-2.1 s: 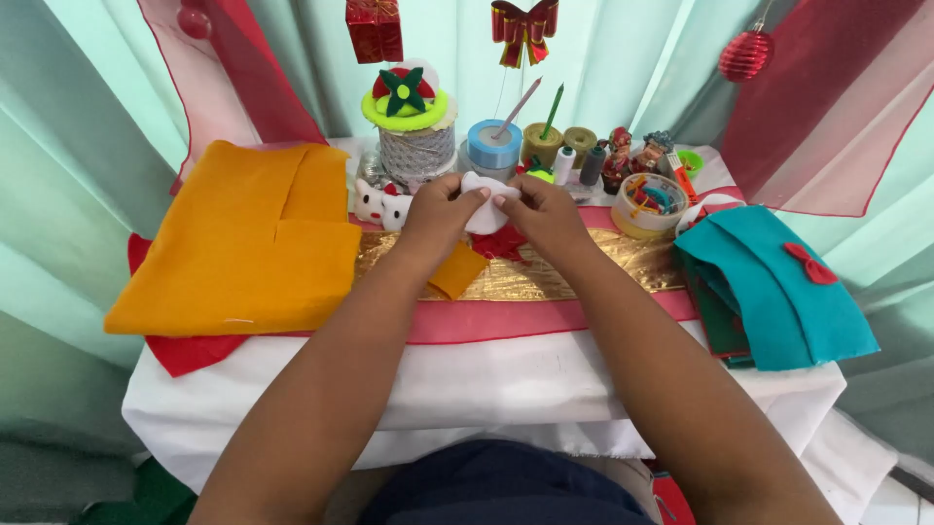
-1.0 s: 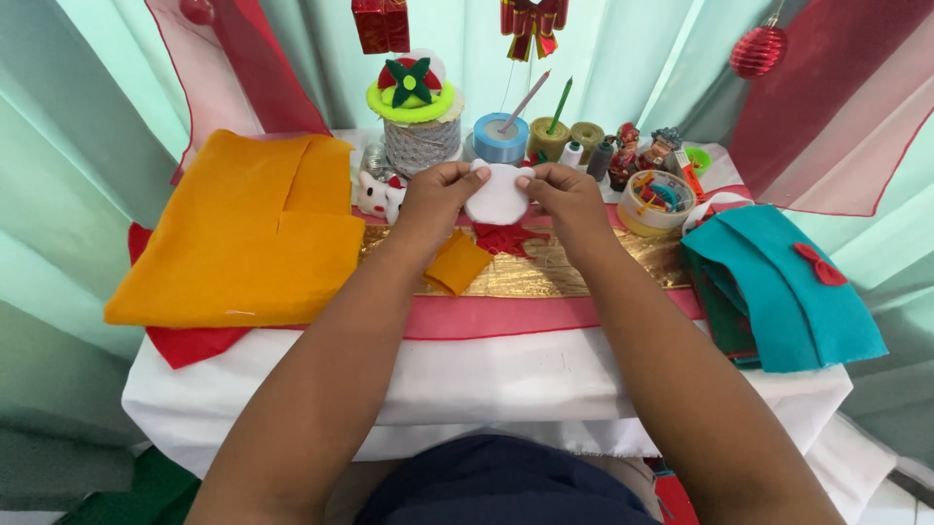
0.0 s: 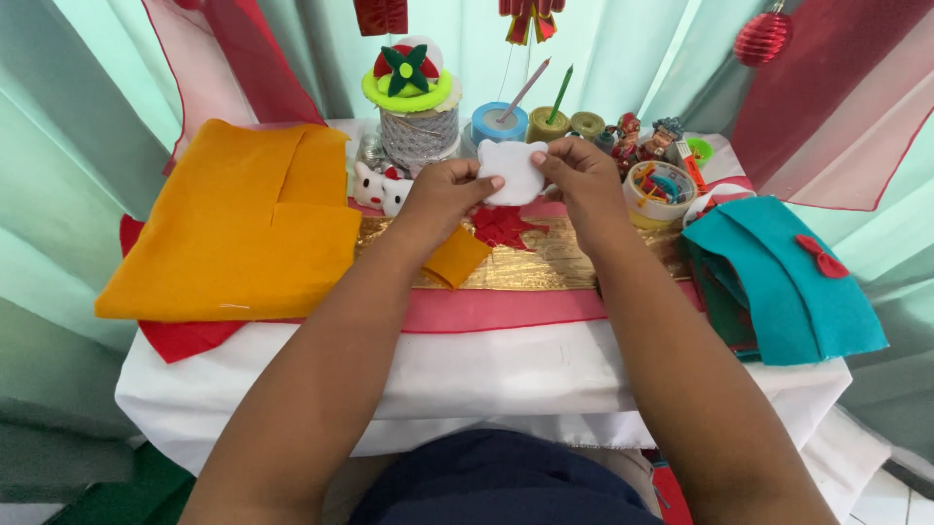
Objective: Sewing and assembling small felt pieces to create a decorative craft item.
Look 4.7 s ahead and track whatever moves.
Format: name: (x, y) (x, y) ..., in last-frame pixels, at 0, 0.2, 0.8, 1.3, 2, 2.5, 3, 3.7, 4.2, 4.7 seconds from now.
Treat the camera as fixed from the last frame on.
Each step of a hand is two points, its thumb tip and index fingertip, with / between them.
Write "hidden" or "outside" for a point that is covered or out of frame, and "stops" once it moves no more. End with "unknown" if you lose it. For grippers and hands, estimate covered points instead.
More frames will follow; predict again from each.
white cat-head felt cutout: (512, 172) (621, 112) (667, 172) (654, 186) stops
small folded orange felt piece: (457, 257) (457, 257) (457, 257) (457, 257) (463, 223) (480, 218) (470, 216) (449, 193) (449, 195) (472, 195)
red felt scrap: (502, 227) (502, 227) (502, 227) (502, 227) (550, 195) (535, 211) (555, 224) stops
needle with white thread: hidden hidden hidden hidden hidden hidden (565, 177) (652, 128) (660, 125) (627, 138)
left hand: (496, 180)/(498, 179) (490, 186)/(496, 184) (494, 192)/(501, 196) (467, 221)/(465, 216) (458, 201)/(474, 174) (475, 203)/(496, 165) (476, 202)/(491, 172) (448, 170)/(452, 149) (443, 178)/(451, 157) (477, 169)/(476, 155)
right hand: (533, 153)/(538, 154) (655, 103)/(667, 98) (695, 154)/(713, 129) (527, 221)/(528, 218) (570, 198)/(562, 184) (516, 229)/(509, 220) (579, 171)/(564, 152) (702, 112)/(717, 94) (686, 118)/(712, 84) (646, 142)/(645, 108)

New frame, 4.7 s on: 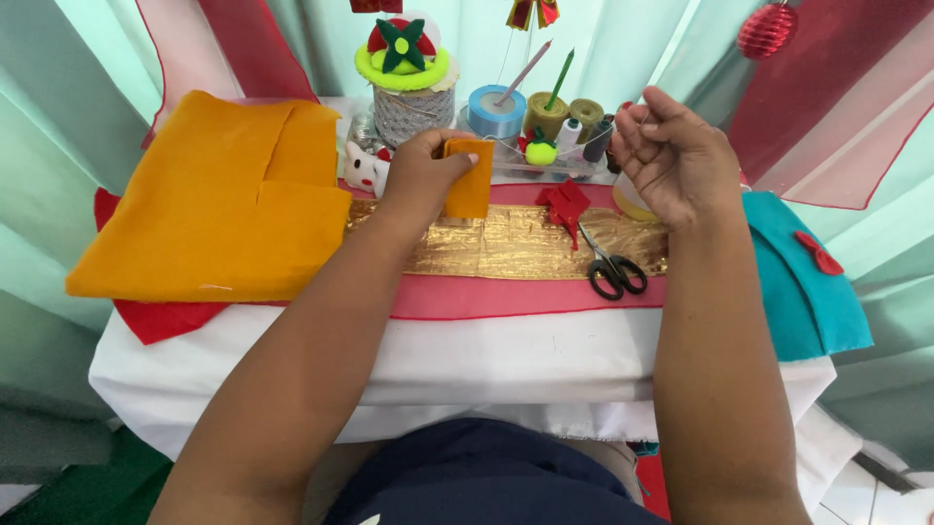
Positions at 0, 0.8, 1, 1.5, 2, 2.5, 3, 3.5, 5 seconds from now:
small folded orange felt piece: (468, 179) (454, 161) (456, 160) (481, 177) (480, 181) (481, 182) (480, 184) (484, 181) (489, 187)
needle with white thread: (628, 127) (699, 110) (724, 108) (527, 152) (514, 173) (502, 178) (503, 177) (502, 178) (524, 160)
left hand: (474, 153)/(474, 138) (448, 143)/(456, 134) (451, 146)/(461, 139) (484, 147)/(485, 145) (487, 153)/(490, 149) (491, 151)/(495, 145) (492, 154)/(496, 146) (495, 158)/(500, 150) (496, 163)/(505, 154)
right hand: (647, 132)/(648, 96) (718, 112)/(704, 92) (738, 106)/(734, 88) (543, 162)/(538, 136) (519, 175)/(515, 166) (505, 183)/(498, 167) (504, 183)/(498, 166) (508, 182)/(499, 169) (532, 157)/(533, 142)

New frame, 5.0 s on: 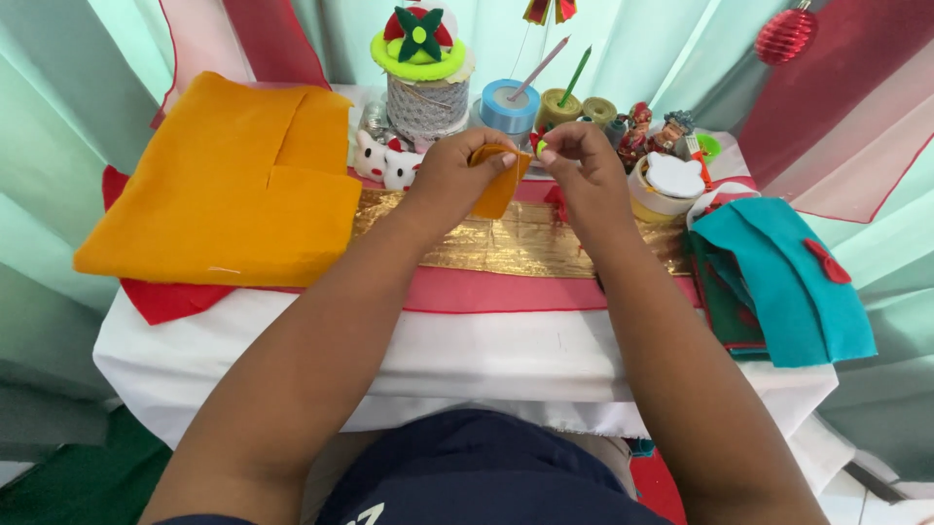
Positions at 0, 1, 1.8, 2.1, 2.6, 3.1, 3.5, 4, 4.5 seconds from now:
small folded orange felt piece: (501, 181) (493, 167) (518, 203) (517, 206) (512, 215) (509, 220) (509, 219) (502, 190) (499, 188)
needle with white thread: (537, 155) (517, 157) (588, 142) (620, 130) (739, 107) (789, 92) (795, 90) (665, 107) (523, 168)
left hand: (509, 157)/(518, 148) (504, 148)/(506, 140) (529, 187)/(536, 181) (532, 192)/(537, 185) (526, 193)/(539, 194) (524, 196)/(535, 201) (525, 197)/(535, 201) (508, 155)/(513, 161) (508, 155)/(517, 153)
right hand: (545, 152)/(547, 136) (515, 182)/(517, 182) (606, 127)/(603, 130) (654, 115)/(646, 115) (731, 108)/(791, 82) (793, 102)/(798, 88) (803, 99)/(810, 82) (667, 106)/(665, 95) (525, 177)/(523, 172)

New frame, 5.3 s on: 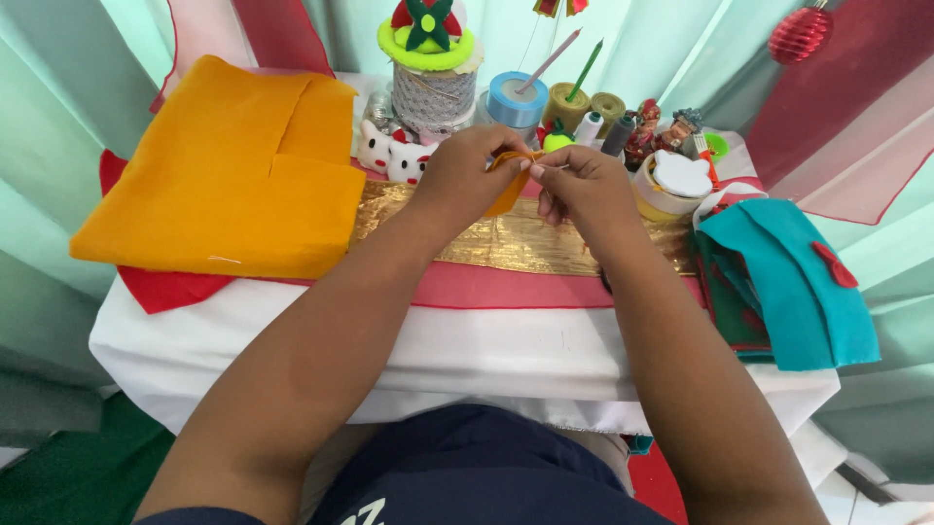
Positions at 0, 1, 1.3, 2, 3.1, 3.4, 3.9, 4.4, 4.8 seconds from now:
small folded orange felt piece: (509, 182) (503, 161) (513, 172) (518, 184) (512, 176) (507, 177) (509, 183) (509, 179) (515, 189)
needle with white thread: (533, 163) (521, 144) (531, 157) (543, 151) (580, 148) (535, 160) (543, 159) (547, 159) (559, 155)
left hand: (522, 156)/(528, 151) (503, 125)/(511, 127) (519, 139)/(524, 143) (527, 154)/(534, 157) (519, 146)/(524, 151) (515, 144)/(522, 149) (519, 148)/(526, 156) (522, 146)/(530, 148) (532, 162)/(537, 157)
right hand: (536, 171)/(532, 168) (511, 181)/(545, 120) (516, 176)/(549, 117) (547, 143)/(537, 152) (583, 146)/(580, 134) (539, 166)/(534, 148) (547, 159)/(549, 152) (560, 189)/(541, 154) (563, 149)/(557, 145)

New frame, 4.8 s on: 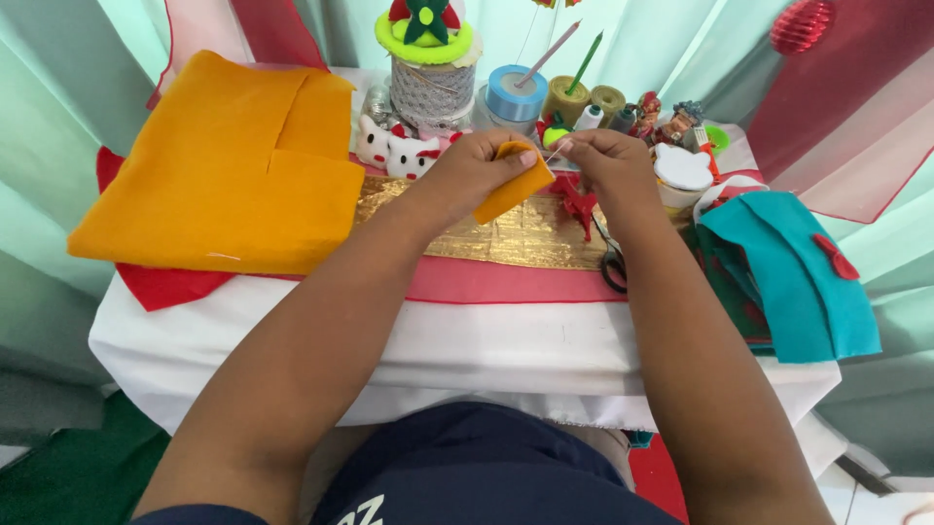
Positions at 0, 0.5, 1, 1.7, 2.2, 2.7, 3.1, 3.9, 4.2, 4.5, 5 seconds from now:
small folded orange felt piece: (515, 184) (520, 198) (520, 201) (503, 160) (503, 161) (502, 164) (505, 167) (499, 161) (506, 168) (516, 172) (512, 182)
needle with white thread: (559, 149) (590, 135) (610, 131) (528, 151) (528, 149) (527, 155) (527, 153) (524, 153) (528, 154) (539, 138) (548, 147)
left hand: (532, 156)/(537, 152) (539, 173)/(547, 172) (541, 178)/(548, 177) (511, 131)/(518, 130) (511, 132)/(521, 132) (520, 144)/(524, 133) (522, 147)/(525, 131) (514, 131)/(515, 117) (524, 144)/(528, 129) (534, 157)/(537, 140) (532, 162)/(534, 147)
right hand: (563, 143)/(557, 139) (598, 125)/(590, 122) (616, 125)/(608, 117) (533, 146)/(521, 153) (531, 147)/(520, 156) (532, 149)/(523, 158) (531, 158)/(522, 170) (520, 166)/(517, 144) (525, 151)/(542, 151) (575, 121)/(555, 124) (557, 136)/(534, 135)

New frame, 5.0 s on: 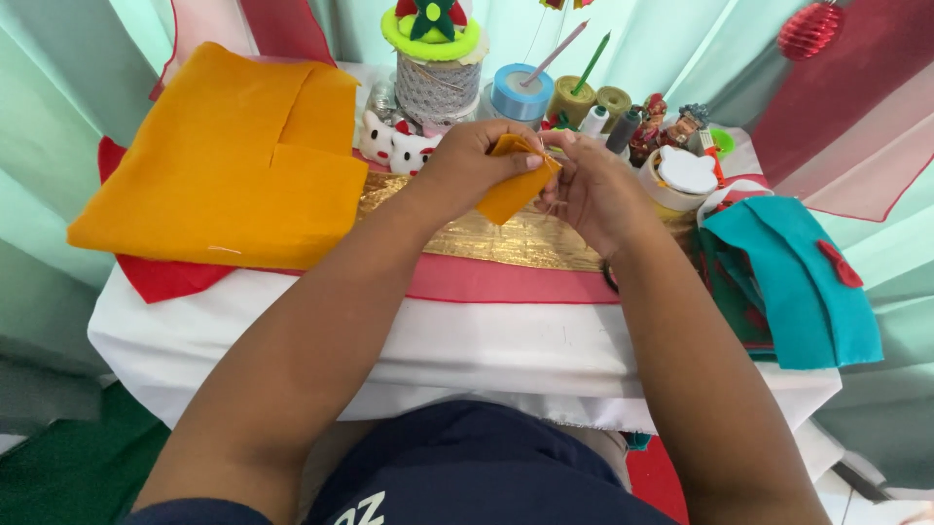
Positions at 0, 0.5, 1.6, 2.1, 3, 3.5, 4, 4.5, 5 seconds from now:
small folded orange felt piece: (518, 182) (504, 157) (528, 202) (528, 204) (525, 204) (512, 166) stops
needle with white thread: (555, 147) (560, 161) (634, 111) (652, 114) (680, 108) (544, 147) (538, 150) stops
left hand: (538, 162)/(540, 147) (518, 135)/(521, 127) (551, 181)/(556, 176) (551, 187)/(558, 183) (549, 183)/(552, 184) (523, 132)/(525, 126) (522, 131)/(527, 127) (526, 143)/(530, 134) (521, 139)/(528, 135)
right hand: (564, 136)/(540, 135) (569, 156)/(558, 120) (645, 108)/(638, 108) (654, 103)/(652, 106) (690, 101)/(686, 97) (551, 152)/(544, 149) (549, 154)/(538, 150) stops

